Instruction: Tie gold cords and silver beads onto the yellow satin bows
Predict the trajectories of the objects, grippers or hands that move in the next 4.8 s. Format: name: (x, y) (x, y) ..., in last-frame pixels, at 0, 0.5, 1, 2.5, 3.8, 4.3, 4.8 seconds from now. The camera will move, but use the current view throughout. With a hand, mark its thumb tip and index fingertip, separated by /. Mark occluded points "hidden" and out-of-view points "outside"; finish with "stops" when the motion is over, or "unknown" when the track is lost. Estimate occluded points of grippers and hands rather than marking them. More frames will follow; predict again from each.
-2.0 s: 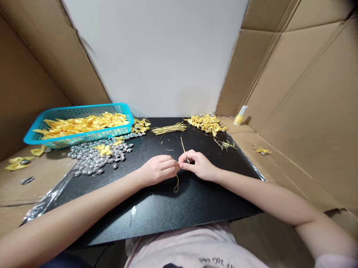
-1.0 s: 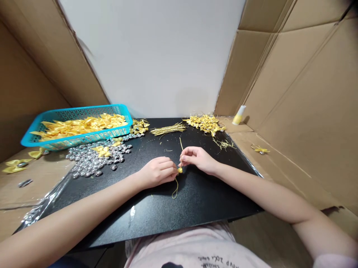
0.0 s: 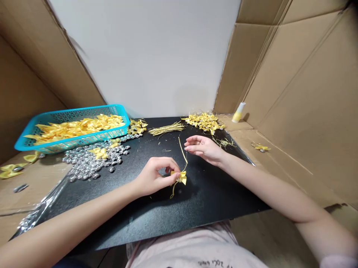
yellow satin bow with gold cord and silver bead: (181, 177) (180, 168) (177, 167) (162, 105) (168, 117) (172, 118) (164, 109)
left hand: (180, 174)/(179, 179) (179, 166)/(178, 169) (179, 165)/(177, 169) (155, 105)/(154, 112) (156, 115)/(156, 123) (164, 123)/(166, 128) (161, 118)/(161, 120)
right hand: (186, 149)/(187, 143) (177, 172)/(184, 169) (179, 165)/(182, 168) (183, 107)/(188, 109) (191, 153)/(209, 166) (176, 145)/(184, 147) (168, 118)/(183, 137)

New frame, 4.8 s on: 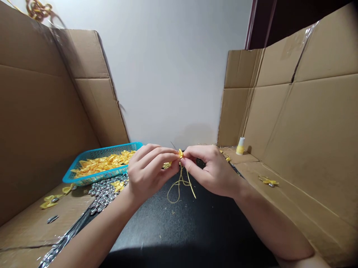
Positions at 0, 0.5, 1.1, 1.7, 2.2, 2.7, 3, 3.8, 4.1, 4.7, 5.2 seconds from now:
yellow satin bow with gold cord and silver bead: (181, 154) (183, 155) (188, 160) (186, 158) (185, 156) (182, 155) (180, 155) (182, 152) (182, 152) (182, 149) (180, 150)
left hand: (178, 159)/(179, 161) (180, 155)/(180, 160) (180, 159)/(183, 162) (179, 154)/(180, 157) (179, 153)/(178, 157) (178, 153)/(179, 152) (179, 153)/(182, 153) (182, 159)/(176, 157) (179, 154)/(180, 157) (182, 156)/(182, 155) (182, 157)/(182, 153)
right hand: (183, 160)/(192, 172) (186, 161)/(197, 171) (183, 149)/(183, 154) (183, 143)/(187, 149) (185, 143)/(187, 147) (186, 141)/(187, 145) (185, 142)/(187, 145) (188, 160)/(183, 163) (189, 160)/(181, 163) (184, 163)/(178, 166) (183, 157)/(184, 163)

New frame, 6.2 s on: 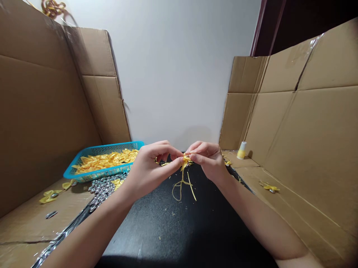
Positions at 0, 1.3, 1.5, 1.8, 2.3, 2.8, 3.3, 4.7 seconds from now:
yellow satin bow with gold cord and silver bead: (186, 161) (187, 177) (189, 175) (193, 174) (172, 180) (185, 204) (194, 224) (186, 211)
left hand: (184, 157)/(184, 162) (189, 170)/(182, 177) (185, 167)/(180, 174) (179, 162)/(173, 169) (182, 162)/(178, 170) (190, 210)/(192, 204) (194, 226)/(194, 230) (187, 209)/(189, 205)
right hand: (190, 157)/(194, 156) (190, 171)/(193, 176) (193, 172)/(199, 177) (197, 168)/(203, 175) (186, 177)/(184, 167) (188, 192)/(190, 190) (194, 192)/(195, 194) (188, 210)/(189, 211)

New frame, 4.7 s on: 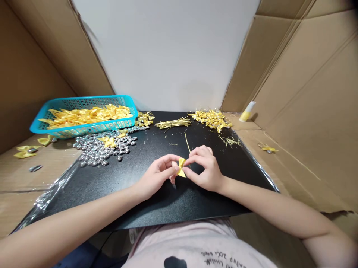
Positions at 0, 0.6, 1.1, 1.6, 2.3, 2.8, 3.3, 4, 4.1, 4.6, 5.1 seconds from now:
yellow satin bow with gold cord and silver bead: (181, 167) (178, 164) (161, 145) (180, 163) (174, 161) (167, 151) (164, 147) (175, 159) (178, 161) (182, 167) (179, 167)
left hand: (183, 167)/(184, 163) (179, 158)/(177, 162) (160, 139)/(158, 143) (178, 162)/(178, 164) (172, 155)/(171, 160) (165, 145)/(163, 150) (160, 142)/(159, 146) (173, 153)/(170, 156) (176, 155)/(174, 159) (182, 160)/(177, 164) (182, 163)/(174, 164)
right hand: (183, 167)/(185, 168) (182, 171)/(187, 171) (187, 202)/(198, 200) (178, 167)/(182, 166) (183, 170)/(189, 171) (194, 163)/(202, 165) (190, 160)/(195, 162) (204, 147)/(208, 151) (205, 147)/(210, 152) (202, 158)/(190, 152) (189, 161)/(192, 162)

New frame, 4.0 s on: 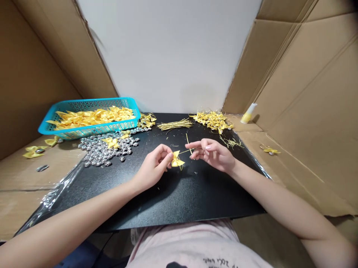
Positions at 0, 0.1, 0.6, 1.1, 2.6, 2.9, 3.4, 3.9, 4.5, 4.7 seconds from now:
yellow satin bow with gold cord and silver bead: (177, 160) (179, 162) (183, 168) (181, 168) (180, 168) (178, 164) (173, 158) (170, 156) (172, 159) (171, 159)
left hand: (175, 154)/(172, 157) (178, 156)/(175, 160) (184, 161)/(179, 165) (184, 164)/(176, 165) (180, 162)/(177, 164) (178, 157)/(174, 161) (171, 152)/(168, 155) (168, 151)/(166, 154) (171, 153)/(169, 157) (170, 153)/(169, 157)
right hand: (205, 148)/(210, 152) (206, 148)/(212, 153) (203, 159)/(191, 153) (191, 162)/(194, 164) (191, 164)/(205, 169) (192, 165)/(212, 169) (200, 159)/(219, 166) (214, 133)/(225, 145) (215, 131)/(223, 141) (200, 149)/(212, 151)

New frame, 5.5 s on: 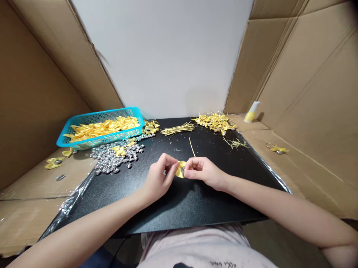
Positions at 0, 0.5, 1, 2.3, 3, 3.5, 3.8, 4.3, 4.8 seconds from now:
yellow satin bow with gold cord and silver bead: (181, 169) (179, 167) (172, 157) (173, 173) (186, 203) (186, 202) (189, 203) (193, 200) (191, 199)
left hand: (178, 164)/(176, 167) (176, 162)/(175, 165) (170, 152)/(167, 156) (173, 165)/(169, 171) (186, 192)/(185, 194) (183, 192)/(184, 189) (190, 194)/(191, 196) (190, 196)/(192, 202) (188, 194)/(188, 204)
right hand: (181, 179)/(187, 175) (192, 170)/(194, 172) (197, 174)/(200, 175) (240, 198)/(251, 211) (189, 199)/(192, 199) (193, 195)/(194, 201) (193, 194)/(196, 198) (194, 190)/(193, 195) (195, 199)/(197, 203)

